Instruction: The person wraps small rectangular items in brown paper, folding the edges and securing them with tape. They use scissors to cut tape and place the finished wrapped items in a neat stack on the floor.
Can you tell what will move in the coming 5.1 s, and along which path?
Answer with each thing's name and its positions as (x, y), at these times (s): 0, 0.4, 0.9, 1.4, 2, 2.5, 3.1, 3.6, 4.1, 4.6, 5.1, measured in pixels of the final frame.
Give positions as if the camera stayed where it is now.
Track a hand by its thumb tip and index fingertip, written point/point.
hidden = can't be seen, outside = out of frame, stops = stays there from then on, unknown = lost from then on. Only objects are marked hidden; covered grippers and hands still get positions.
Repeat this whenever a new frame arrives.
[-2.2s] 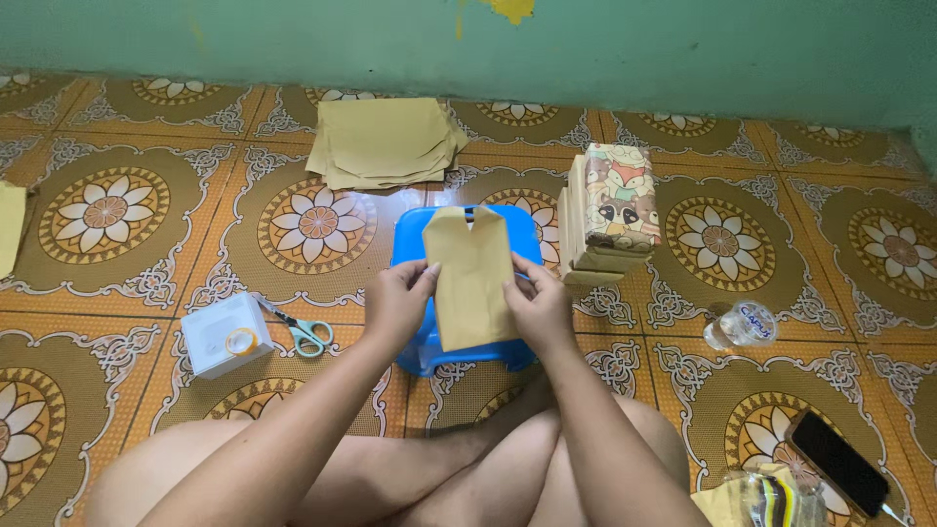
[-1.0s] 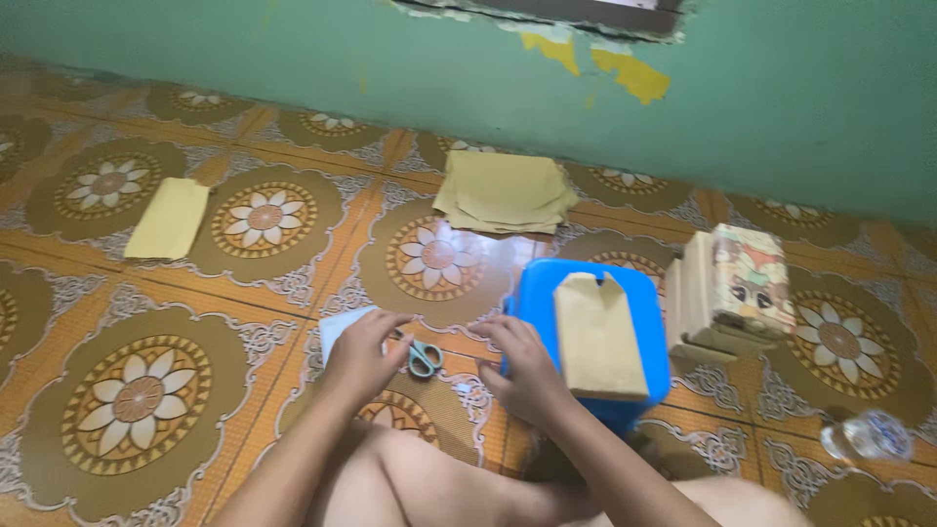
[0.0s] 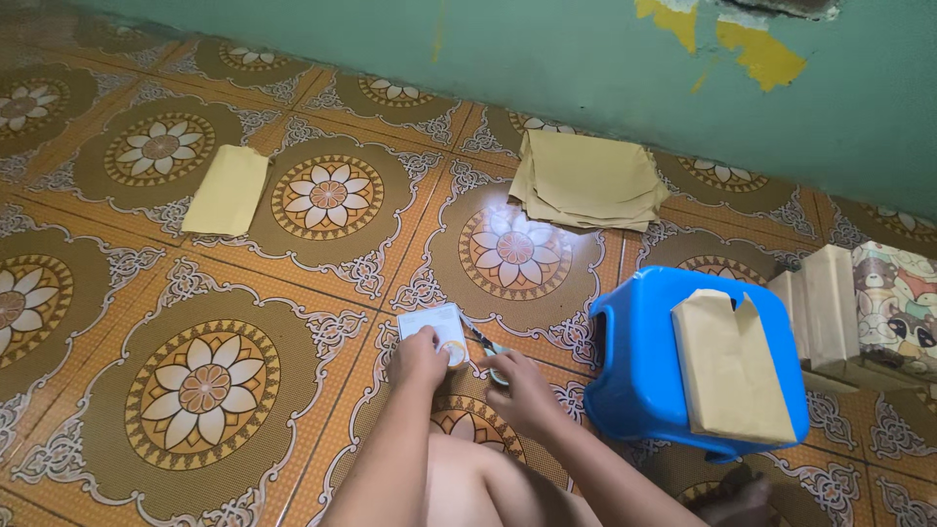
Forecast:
small yellow tape roll: (452, 353) (469, 343) (488, 336) (489, 343) (483, 345) (480, 348) (485, 348) (472, 347) (463, 342) (447, 340) (456, 347)
scissors with mint handles: (485, 344) (485, 344) (485, 344) (485, 344) (485, 344) (485, 344) (485, 344) (493, 355) (504, 356) (516, 348) (517, 351)
left hand: (448, 354)/(434, 344) (462, 342)/(454, 344) (478, 339)/(480, 338) (475, 334)/(486, 326) (477, 332)/(474, 327) (475, 329)/(468, 331) (496, 363)/(478, 332) (481, 362)/(468, 330) (471, 358)/(459, 328) (456, 353)/(447, 324) (464, 362)/(462, 331)
right hand: (489, 393)/(482, 366) (493, 371)/(501, 352) (492, 355)/(495, 347) (495, 363)/(499, 354) (492, 362)/(495, 355) (491, 360)/(496, 357) (499, 365)/(502, 357) (509, 369)/(518, 361) (515, 372)/(522, 368) (540, 374)/(544, 350) (542, 372)/(542, 354)

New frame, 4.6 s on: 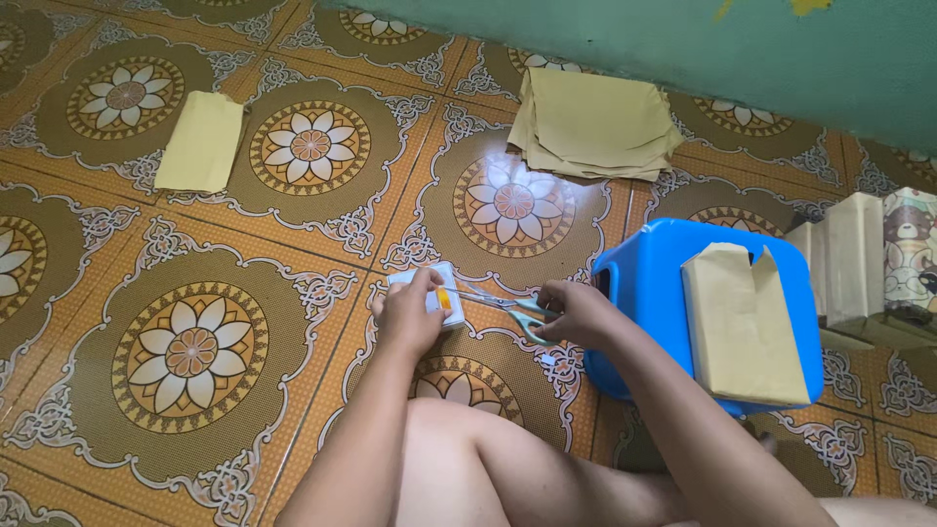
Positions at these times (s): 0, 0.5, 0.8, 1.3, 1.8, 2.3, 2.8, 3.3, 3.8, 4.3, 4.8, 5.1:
brown paper-wrapped package: (745, 326) (745, 326) (745, 326) (745, 326) (745, 326) (745, 326) (745, 326) (745, 326) (745, 326) (747, 322) (788, 308) (876, 304)
left hand: (450, 314)/(440, 283) (457, 323)/(455, 291) (464, 329)/(461, 297) (456, 328)/(449, 272) (467, 317)/(465, 276) (533, 328)/(539, 293) (663, 382)/(680, 344) (889, 440)/(922, 391) (760, 324)/(712, 254) (728, 304)/(676, 261) (788, 290)/(738, 226) (873, 312)/(861, 241)
right hand: (537, 335)/(543, 310) (540, 334)/(540, 314) (541, 334)/(541, 314) (532, 342)/(545, 331) (505, 353)/(503, 351) (570, 312)/(567, 291) (700, 359)/(706, 346) outside (858, 319)/(862, 295) (786, 311)/(817, 275) (837, 302)/(881, 266) outside

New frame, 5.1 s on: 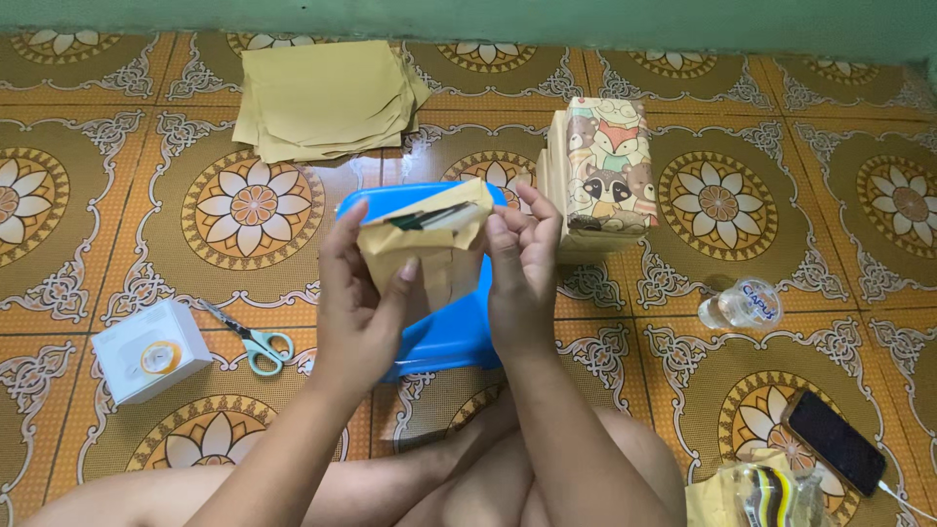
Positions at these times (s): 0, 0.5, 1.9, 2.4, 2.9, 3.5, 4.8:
brown paper-wrapped package: (425, 256) (438, 255) (414, 257) (414, 260) (412, 262) (390, 264) (395, 292)
left hand: (412, 268)/(366, 204) (447, 319)/(409, 272) (409, 302)/(413, 285) (406, 307)/(408, 289) (397, 303)/(400, 296) (424, 316)/(373, 298) (367, 302)/(366, 286)
right hand: (497, 221)/(518, 183) (474, 252)/(501, 190) (463, 288)/(461, 294) (424, 284)/(442, 282) (420, 284)/(469, 259) (468, 254)/(485, 213) (435, 287)/(429, 282)

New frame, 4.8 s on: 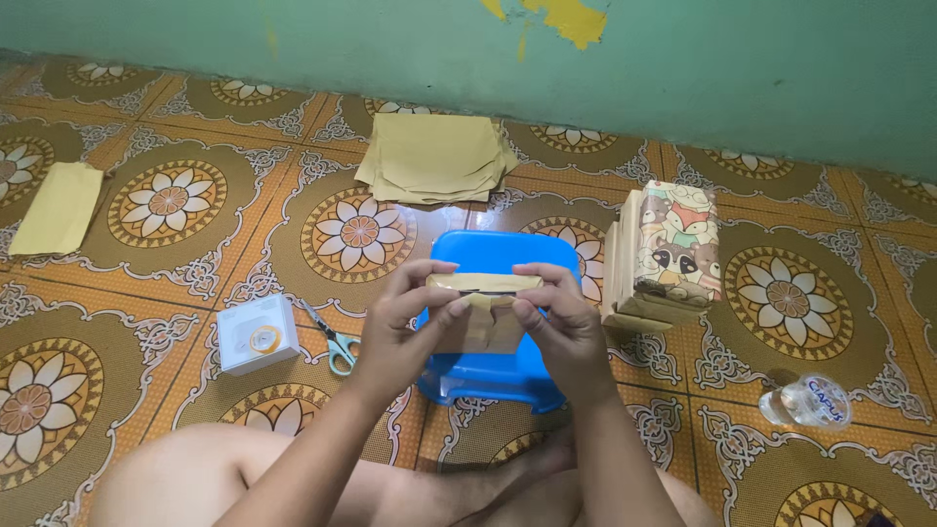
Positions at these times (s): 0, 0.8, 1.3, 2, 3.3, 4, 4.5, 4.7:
left hand: (461, 310)/(461, 298) (481, 309)/(467, 309) (474, 305)/(468, 304) (464, 304)/(454, 294) (474, 306)/(471, 299) (472, 301)/(469, 296) (465, 314)/(465, 295) (462, 314)/(465, 292)
right hand: (517, 309)/(512, 305) (509, 307)/(517, 289) (515, 309)/(528, 298) (520, 300)/(534, 292) (523, 298)/(540, 292) (530, 299)/(531, 285) (527, 306)/(541, 282) (520, 310)/(550, 281)

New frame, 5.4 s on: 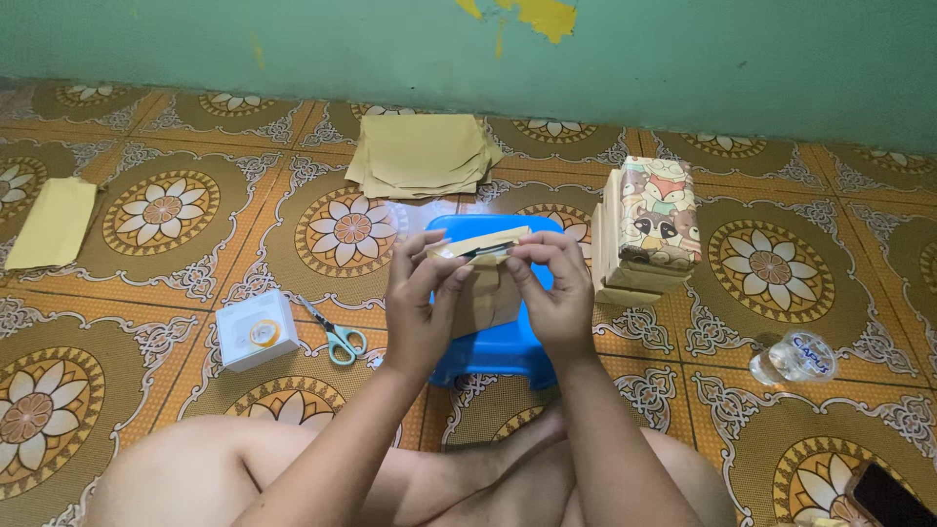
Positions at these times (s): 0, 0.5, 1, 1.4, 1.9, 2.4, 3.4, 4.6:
brown paper-wrapped package: (483, 278) (482, 271) (485, 277) (491, 275) (493, 292) (492, 302) stops
left hand: (465, 271)/(462, 262) (468, 263)/(463, 263) (469, 272)/(465, 276) (481, 276)/(464, 266) (474, 286)/(469, 270) (475, 298)/(469, 287) (471, 296)/(463, 287) (484, 312)/(482, 266)
right hand: (509, 261)/(516, 253) (499, 253)/(509, 251) (500, 262)/(505, 244) (507, 266)/(512, 255) (520, 263)/(510, 272) (506, 293)/(514, 293) (513, 304)/(521, 295) (530, 291)/(529, 282)

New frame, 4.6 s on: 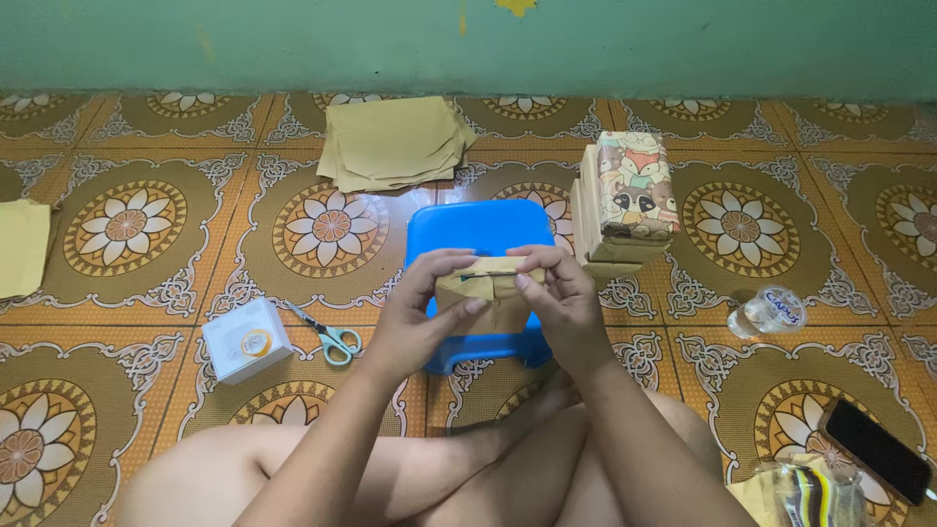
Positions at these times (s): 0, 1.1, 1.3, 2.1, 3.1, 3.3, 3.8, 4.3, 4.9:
left hand: (483, 306)/(476, 262) (451, 282)/(468, 261) (457, 283)/(452, 260) (453, 297)/(443, 287) (454, 287)/(447, 280) (457, 280)/(447, 274) (467, 284)/(452, 255) (477, 295)/(468, 286) (482, 307)/(465, 294)
right hand: (524, 280)/(523, 271) (499, 296)/(534, 261) (490, 306)/(511, 281) (484, 295)/(494, 289) (477, 293)/(493, 280) (483, 282)/(510, 269) (484, 276)/(500, 257) (496, 282)/(497, 284) (499, 291)/(501, 287)

